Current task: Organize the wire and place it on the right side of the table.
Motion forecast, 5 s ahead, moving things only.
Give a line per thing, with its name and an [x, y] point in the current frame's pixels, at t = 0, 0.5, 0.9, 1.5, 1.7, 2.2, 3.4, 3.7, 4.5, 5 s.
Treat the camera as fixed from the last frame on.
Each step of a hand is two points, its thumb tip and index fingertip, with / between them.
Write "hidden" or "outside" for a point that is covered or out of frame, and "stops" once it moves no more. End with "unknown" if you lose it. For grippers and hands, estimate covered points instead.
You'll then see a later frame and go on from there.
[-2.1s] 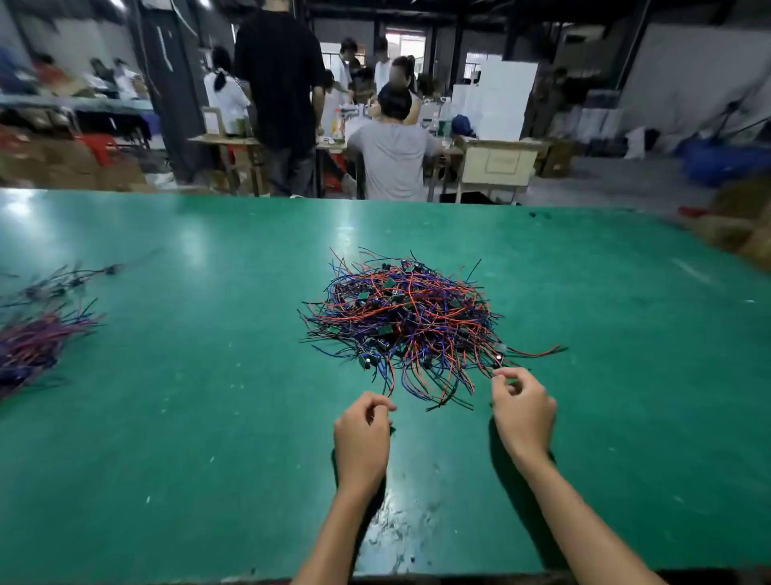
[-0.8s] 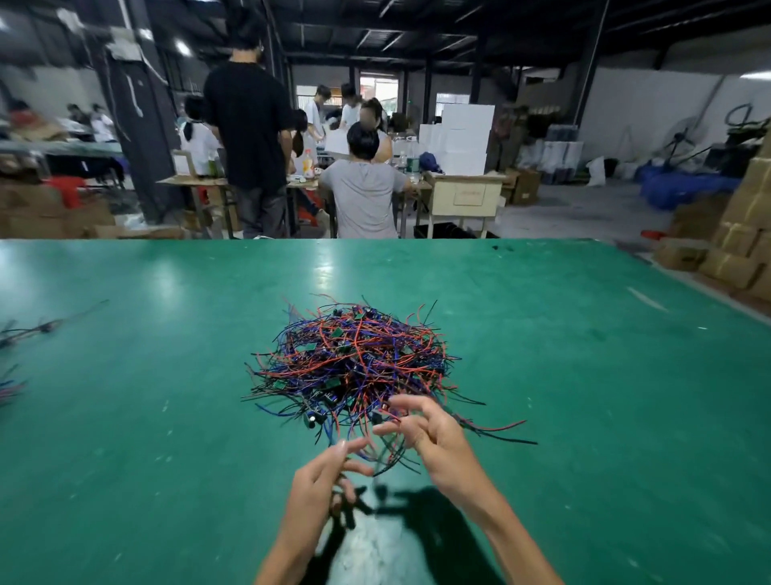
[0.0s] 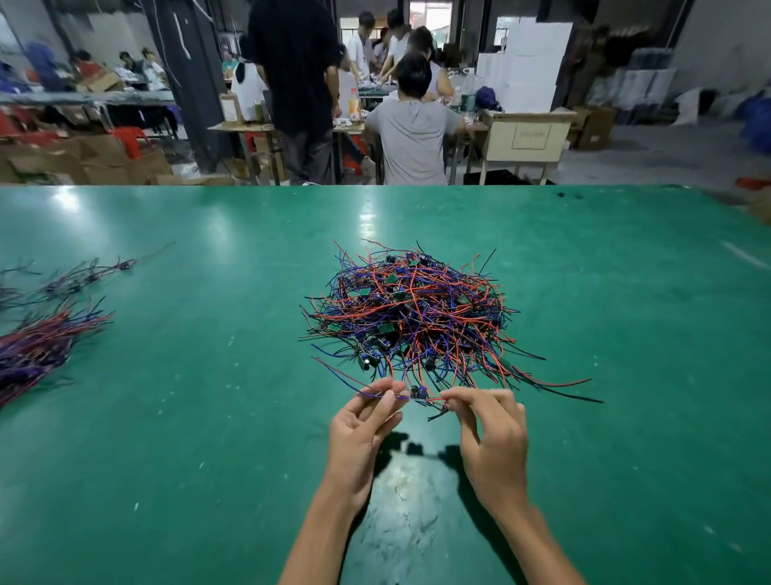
red, black and blue wire with small module: [418, 393] [410, 400] [442, 393] [418, 426] [425, 432] [422, 430] [367, 407] [401, 396] [443, 416] [425, 439]
left hand: [395, 397]/[390, 382] [406, 410]/[391, 394] [421, 426]/[409, 389] [420, 409]/[436, 416] [429, 412]/[441, 426] [425, 413]/[433, 427] [363, 390]/[368, 388] [396, 406]/[395, 396] [436, 440]/[439, 413] [423, 417]/[438, 426]
right hand: [454, 401]/[443, 395] [431, 395]/[425, 399] [453, 383]/[448, 375] [425, 400]/[424, 397] [429, 401]/[412, 407] [429, 402]/[414, 406] [375, 420]/[381, 397] [415, 378]/[405, 395] [437, 388]/[432, 402] [425, 408]/[412, 409]

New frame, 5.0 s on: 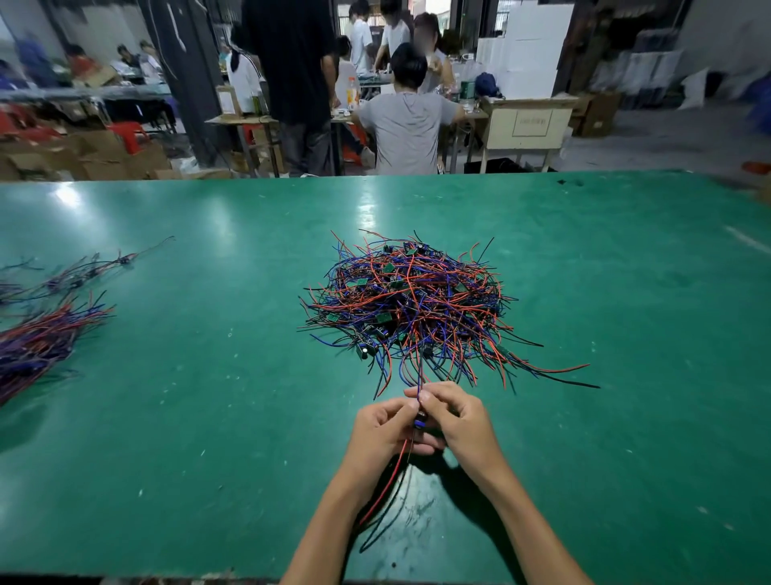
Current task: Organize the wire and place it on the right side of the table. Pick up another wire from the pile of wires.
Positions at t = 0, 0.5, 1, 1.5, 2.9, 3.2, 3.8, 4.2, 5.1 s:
red, black and blue wire with small module: [419, 423] [427, 433] [415, 424] [455, 404] [604, 328] stops
red, black and blue wire with small module: hidden hidden hidden hidden [511, 361] [482, 329] [413, 396] [392, 389] [443, 368]
left hand: [419, 403]/[434, 411] [431, 416]/[443, 428] [421, 407]/[435, 416] [433, 428]/[441, 411] [409, 414]/[426, 402] [416, 404]/[431, 403] [403, 394]/[403, 394] [381, 388]/[387, 381] [318, 379]/[356, 370]
right hand: [421, 394]/[408, 395] [434, 369]/[415, 372] [428, 373]/[408, 383] [472, 379]/[458, 380] [523, 362]/[523, 362] [505, 335]/[498, 332] [440, 410]/[442, 399] [418, 411]/[423, 394] [465, 361]/[463, 365]

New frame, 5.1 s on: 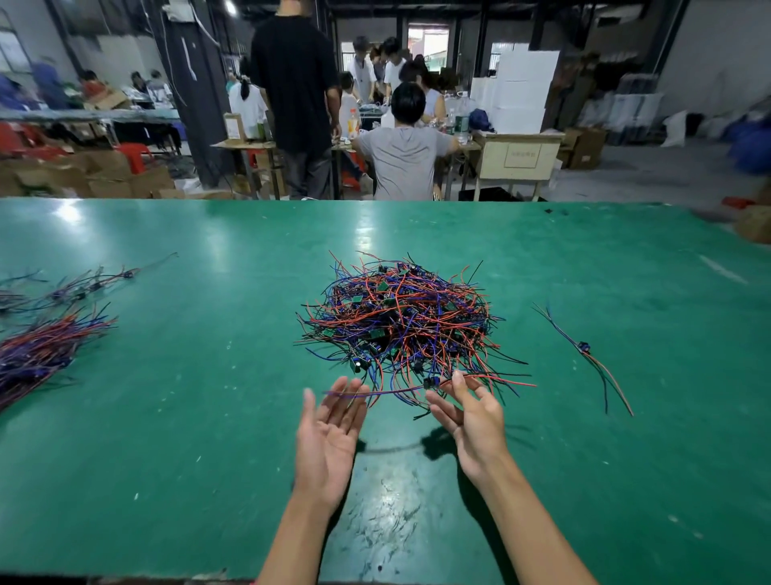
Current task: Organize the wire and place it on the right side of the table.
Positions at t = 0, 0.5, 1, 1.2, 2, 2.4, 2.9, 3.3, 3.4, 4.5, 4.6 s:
red, black and blue wire with small module: [431, 381] [420, 423] [422, 425] [424, 425] [418, 417] [373, 380] [408, 383] [424, 403] [411, 414] [419, 437] [416, 436]
left hand: [313, 389]/[349, 381] [419, 408]/[433, 418] [421, 407]/[432, 424] [425, 409]/[436, 427] [425, 410]/[440, 424] [379, 360]/[392, 352] [395, 385]/[398, 384] [385, 393]/[403, 406] [412, 397]/[429, 415] [423, 423]/[439, 437] [422, 425]/[438, 439]
right hand: [452, 374]/[450, 379] [419, 384]/[424, 390] [422, 399]/[410, 403] [427, 400]/[412, 404] [463, 358]/[443, 358] [382, 413]/[397, 389] [428, 373]/[424, 382] [425, 377]/[428, 396] [416, 385]/[414, 400] [452, 366]/[435, 359] [460, 360]/[446, 357]

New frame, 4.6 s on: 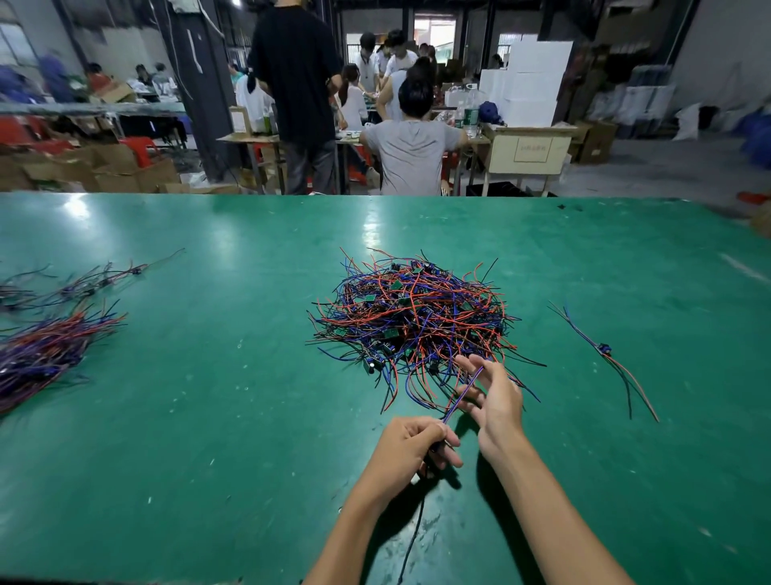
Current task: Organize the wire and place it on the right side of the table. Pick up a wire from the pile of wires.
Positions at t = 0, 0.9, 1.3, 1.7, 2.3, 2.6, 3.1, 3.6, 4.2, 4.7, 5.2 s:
red, black and blue wire with small module: [436, 441] [542, 356] [585, 322] [573, 345] stops
red, black and blue wire with small module: hidden hidden hidden hidden [493, 351] [483, 357] [413, 390] [377, 378] [365, 379] [413, 419] [436, 413]
left hand: [441, 430]/[459, 445] [440, 440]/[444, 421] [421, 413]/[425, 399] [397, 396]/[410, 387] [377, 394]/[397, 384] [378, 394]/[396, 385] [406, 393]/[425, 397] [374, 386]/[394, 381] [385, 394]/[376, 379] [409, 423]/[407, 408] [382, 427]/[388, 417]
right hand: [480, 362]/[465, 359] [548, 320]/[529, 318] [573, 293]/[560, 299] [538, 336]/[561, 329] [498, 361]/[496, 360] [491, 375]/[507, 360] [404, 438]/[403, 415] [419, 472]/[414, 450] [433, 392]/[429, 394] [417, 408]/[413, 405] [445, 404]/[448, 407]

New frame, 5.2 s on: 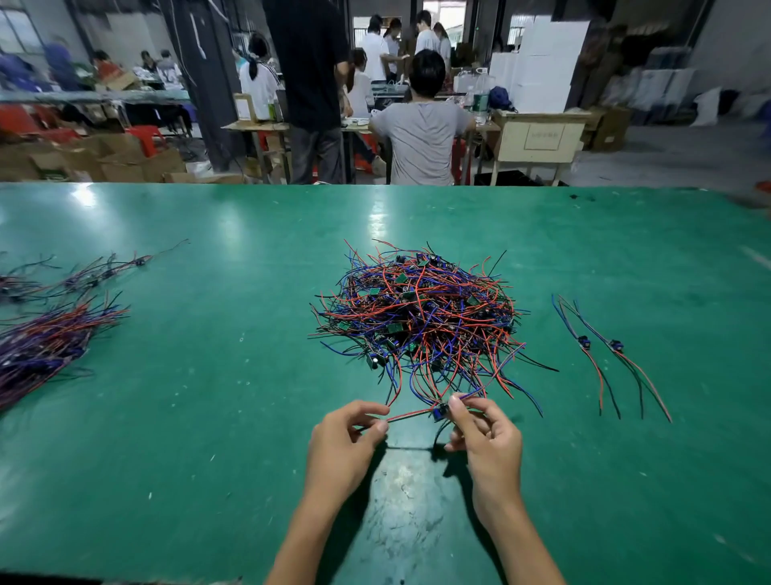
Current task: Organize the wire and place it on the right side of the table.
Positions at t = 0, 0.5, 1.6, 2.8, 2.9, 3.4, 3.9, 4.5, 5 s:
red, black and blue wire with small module: [440, 411] [445, 415] [437, 449] [415, 381] [421, 388] [473, 387] [442, 431] [440, 445] [425, 457]
left hand: [384, 425]/[390, 414] [373, 420]/[373, 405] [438, 424]/[448, 430] [408, 373]/[413, 371] [411, 381]/[413, 380] [364, 394]/[357, 381] [436, 415]/[454, 419] [444, 425]/[443, 442] [433, 435]/[434, 450]
right hand: [450, 402]/[453, 405] [468, 396]/[465, 404] [439, 415]/[427, 415] [427, 414]/[430, 399] [443, 400]/[439, 398] [474, 370]/[473, 378] [446, 400]/[446, 401] [450, 403]/[429, 407] [476, 364]/[457, 367]

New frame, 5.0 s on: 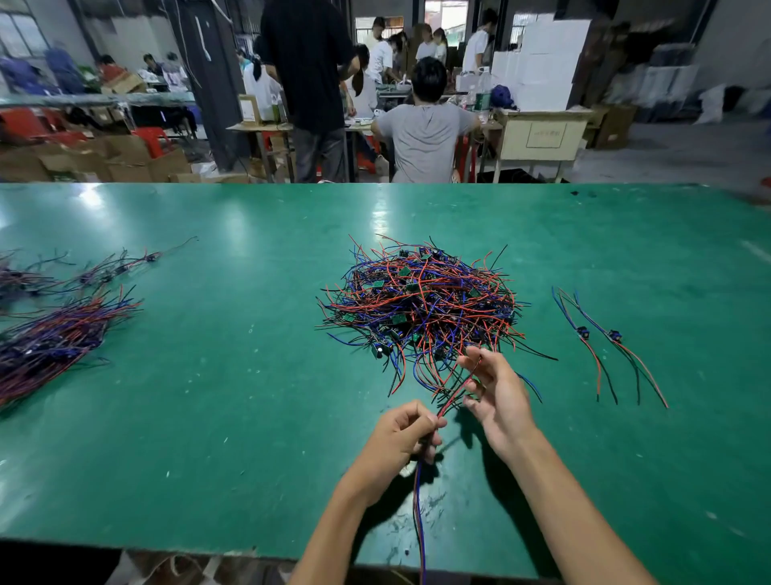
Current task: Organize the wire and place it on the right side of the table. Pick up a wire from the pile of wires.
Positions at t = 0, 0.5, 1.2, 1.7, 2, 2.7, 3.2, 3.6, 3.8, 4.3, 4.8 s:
red, black and blue wire with small module: [428, 434] [447, 401] [454, 388] [592, 290] [597, 335] stops
red, black and blue wire with small module: hidden hidden hidden hidden hidden [501, 341] [439, 393] [434, 370] [420, 357] [450, 365] [323, 326]
red, black and blue wire with small module: hidden hidden hidden hidden hidden hidden [512, 423] [543, 416] stops
left hand: [436, 417]/[436, 431] [416, 418]/[422, 401] [423, 399]/[427, 388] [372, 386]/[377, 378] [364, 397]/[378, 385] [371, 398]/[387, 392] [446, 380]/[449, 387] [404, 379]/[415, 377] [385, 366]/[397, 361] [421, 390]/[421, 375] [318, 337]/[324, 330]
right hand: [477, 351]/[459, 353] [490, 378]/[482, 384] [504, 369]/[495, 370] [618, 317]/[618, 317] [606, 334]/[594, 329] [510, 344]/[504, 361] [428, 424]/[441, 423] [488, 391]/[496, 378] [483, 388]/[483, 371] [458, 356]/[443, 348] [482, 359]/[487, 347]

